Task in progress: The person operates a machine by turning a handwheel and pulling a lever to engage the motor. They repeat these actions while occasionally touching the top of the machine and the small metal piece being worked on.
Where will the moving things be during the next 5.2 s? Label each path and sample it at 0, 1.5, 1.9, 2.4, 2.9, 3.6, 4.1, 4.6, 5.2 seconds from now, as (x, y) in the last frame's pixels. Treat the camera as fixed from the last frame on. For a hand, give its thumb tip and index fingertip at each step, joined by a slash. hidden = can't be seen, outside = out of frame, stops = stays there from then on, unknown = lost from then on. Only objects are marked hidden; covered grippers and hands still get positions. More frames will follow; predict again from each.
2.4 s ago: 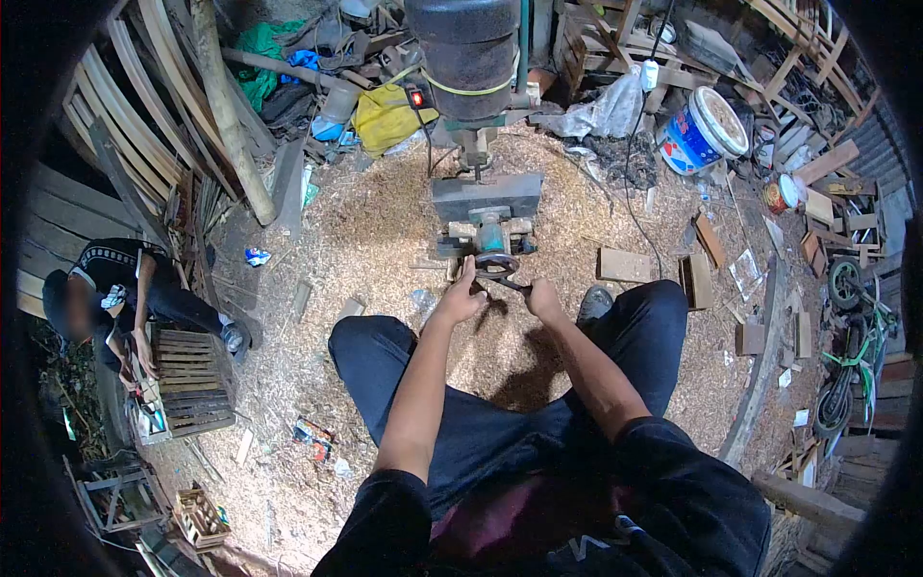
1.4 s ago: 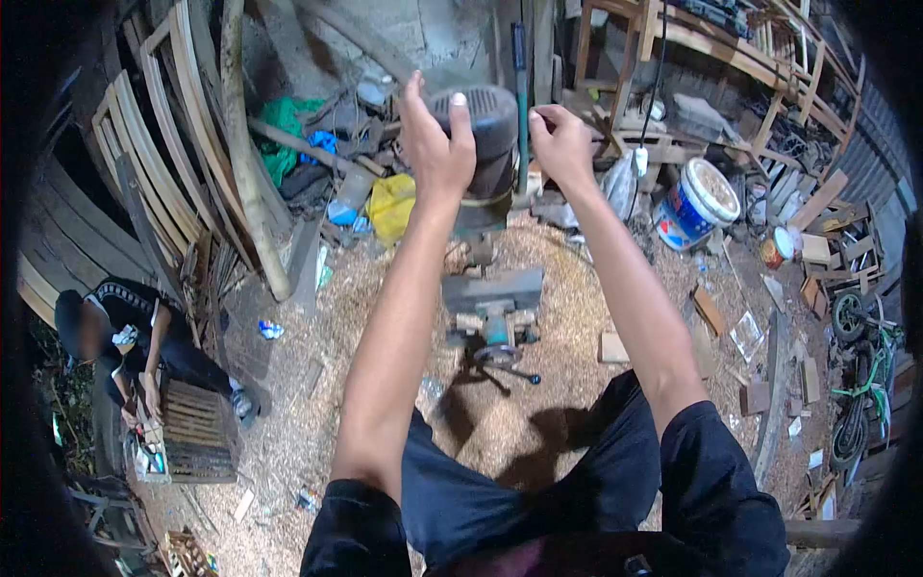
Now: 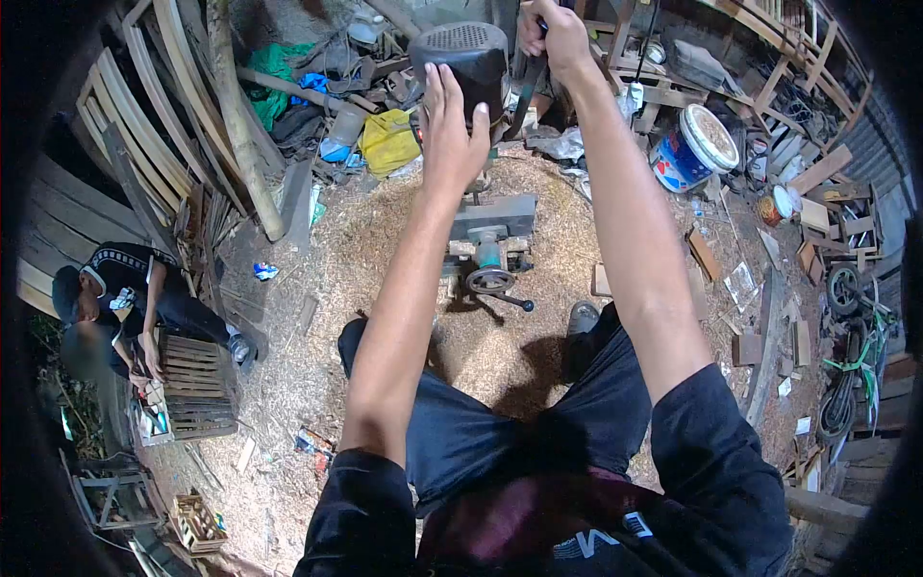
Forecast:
long green feed lever with black grip: (532, 75) (543, 118) (541, 108) (517, 44) stops
left hand: (483, 107)/(441, 65) (479, 143)/(448, 80) (479, 139)/(448, 78) (474, 122)/(444, 59) (479, 303)/(463, 268) (483, 305)/(467, 269) (479, 290)/(471, 268) (426, 127)/(422, 111) (456, 5)/outside
right hand: outside/(534, 34) (549, 113)/(555, 136) (555, 75)/(548, 110) outside (523, 298)/(534, 297) (521, 304)/(529, 305) (530, 276)/(536, 275) (531, 132)/(530, 129) outside

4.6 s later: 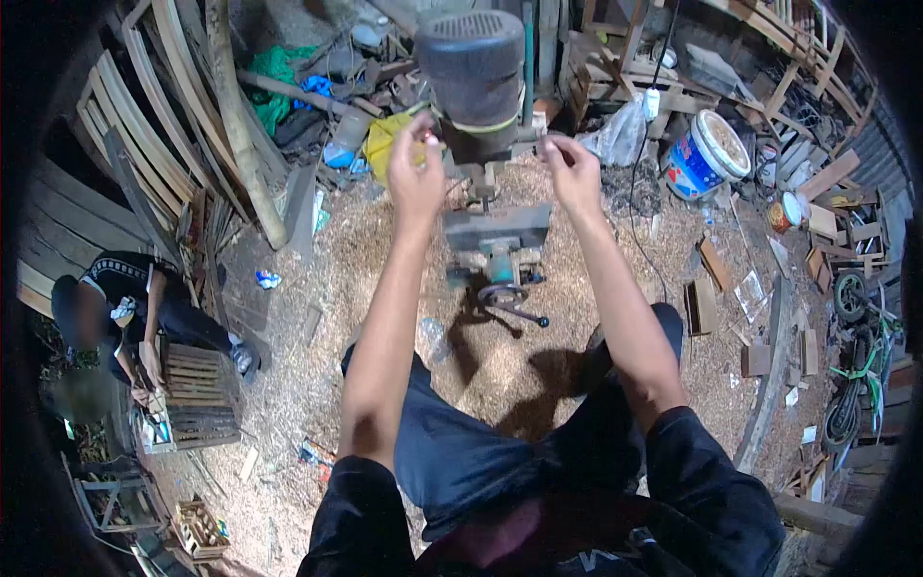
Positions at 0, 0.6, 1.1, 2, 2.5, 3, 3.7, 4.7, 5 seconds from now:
long green feed lever with black grip: (528, 50) (528, 50) (534, 13) (555, 77) (553, 100) (561, 116) (551, 83) (527, 69) (527, 69)
left hand: (435, 139)/(430, 121) (468, 3)/outside (474, 5)/outside (498, 113)/(441, 64) (505, 141)/(445, 69) (510, 145)/(449, 73) (506, 136)/(445, 68) (486, 303)/(475, 278) (484, 295)/(481, 283)
right hand: (548, 144)/(546, 141) outside outside (559, 15)/(549, 42) (567, 44)/(562, 73) (572, 107)/(578, 138) (614, 34)/(550, 48) (539, 317)/(547, 319) (537, 321)/(544, 326)

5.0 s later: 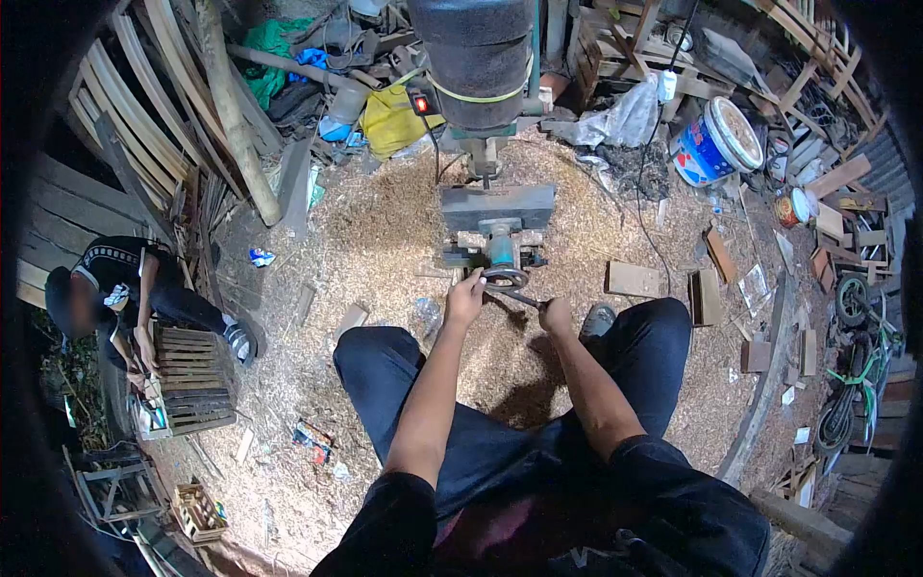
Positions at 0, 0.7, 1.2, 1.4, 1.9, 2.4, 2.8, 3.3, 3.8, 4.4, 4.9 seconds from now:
long green feed lever with black grip: (535, 40) (535, 40) (535, 40) (535, 40) (535, 40) outside outside (554, 30) (568, 55) (574, 53) (584, 106)
left hand: (482, 279)/(479, 266) (486, 278)/(484, 267) (475, 266)/(473, 258) (448, 202)/(447, 190) outside outside outside (450, 1)/outside (519, 113)/(469, 39) (518, 127)/(474, 43) (500, 133)/(474, 49)
right hand: (537, 306)/(544, 311) (540, 306)/(546, 313) (546, 274)/(551, 279) (557, 199)/(561, 194) outside outside outside outside outside (589, 19)/(590, 52) (607, 107)/(593, 131)

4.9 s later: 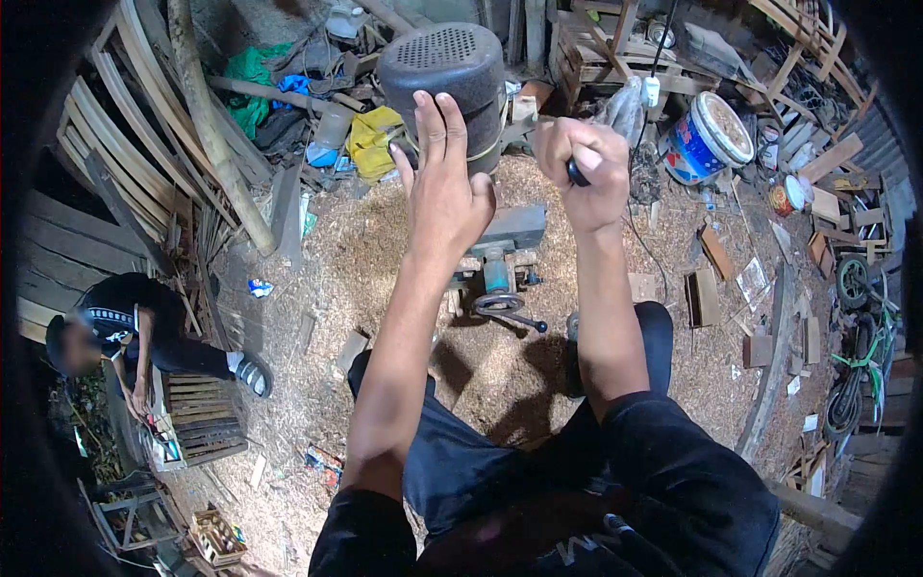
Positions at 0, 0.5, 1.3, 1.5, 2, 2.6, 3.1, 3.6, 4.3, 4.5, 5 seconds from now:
long green feed lever with black grip: (555, 149) (549, 128) (504, 118) (504, 118) (504, 118) (504, 118) (504, 118) (504, 118) (504, 118) (504, 118) (502, 2)
left hand: (473, 175)/(438, 92) (470, 168)/(437, 89) (484, 311)/(460, 279) (489, 322)/(466, 293) (476, 305)/(474, 294) (477, 306)/(474, 297) (476, 310)/(473, 298) (488, 334)/(475, 295) (434, 219)/(428, 200) (420, 48)/(397, 22) (427, 41)/(405, 23)
right hand: (576, 156)/(565, 177) (591, 84)/(551, 134) (544, 285)/(553, 280) (538, 321)/(552, 320) (536, 322)/(546, 330) (536, 325)/(541, 331) (538, 325)/(540, 327) (539, 323)/(545, 332) (556, 204)/(571, 191) (546, 48)/(560, 42) outside

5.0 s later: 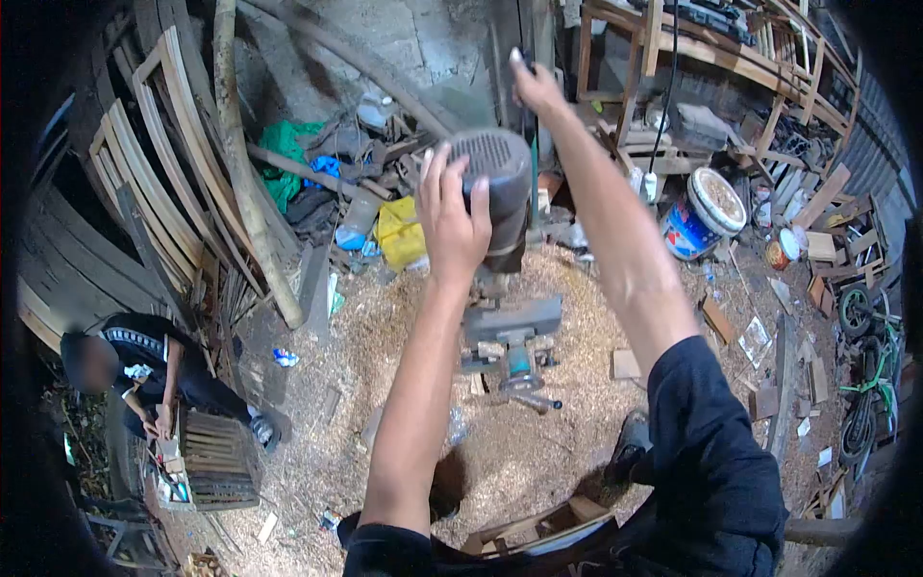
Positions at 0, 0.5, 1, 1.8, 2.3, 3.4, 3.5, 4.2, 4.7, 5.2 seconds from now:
long green feed lever with black grip: (529, 130) (540, 146) (539, 159) (553, 218) (552, 228) (558, 248) (554, 251) (542, 200) (534, 214) (534, 214)
left hand: (482, 183)/(462, 161) (504, 196)/(462, 167) unknown
right hand: (509, 58)/(517, 76) (534, 53)/(522, 78) (534, 61)/(530, 82) (561, 140)/(553, 172) (566, 169)/(562, 201) (576, 240)/(574, 269) (577, 237)/(571, 264) (572, 169)/(574, 172) (563, 353)/(563, 353) (559, 397)/(570, 390)

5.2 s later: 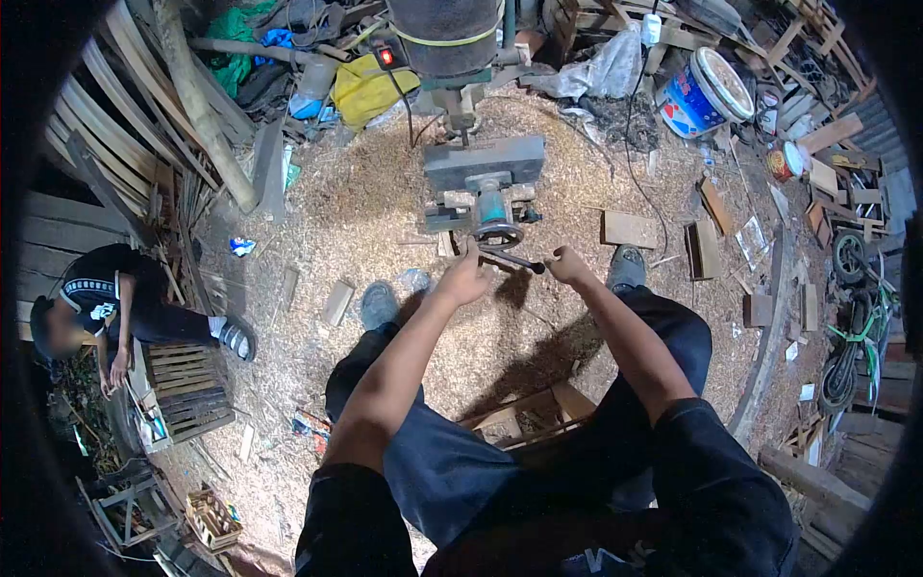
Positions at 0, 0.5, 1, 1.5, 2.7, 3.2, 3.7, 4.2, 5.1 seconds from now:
long green feed lever with black grip: (509, 22) (509, 22) (509, 22) (509, 22) (509, 22) outside outside outside (539, 20)
left hand: (491, 269)/(467, 237) (493, 269)/(465, 228) (494, 270)/(470, 224) (493, 272)/(466, 228) outside outside (444, 3)/outside (415, 166)/(421, 151) (445, 120)/(433, 87)
right hand: (542, 259)/(554, 252) (528, 275)/(534, 278) (533, 261)/(535, 273) (532, 266)/(537, 273) outside unknown

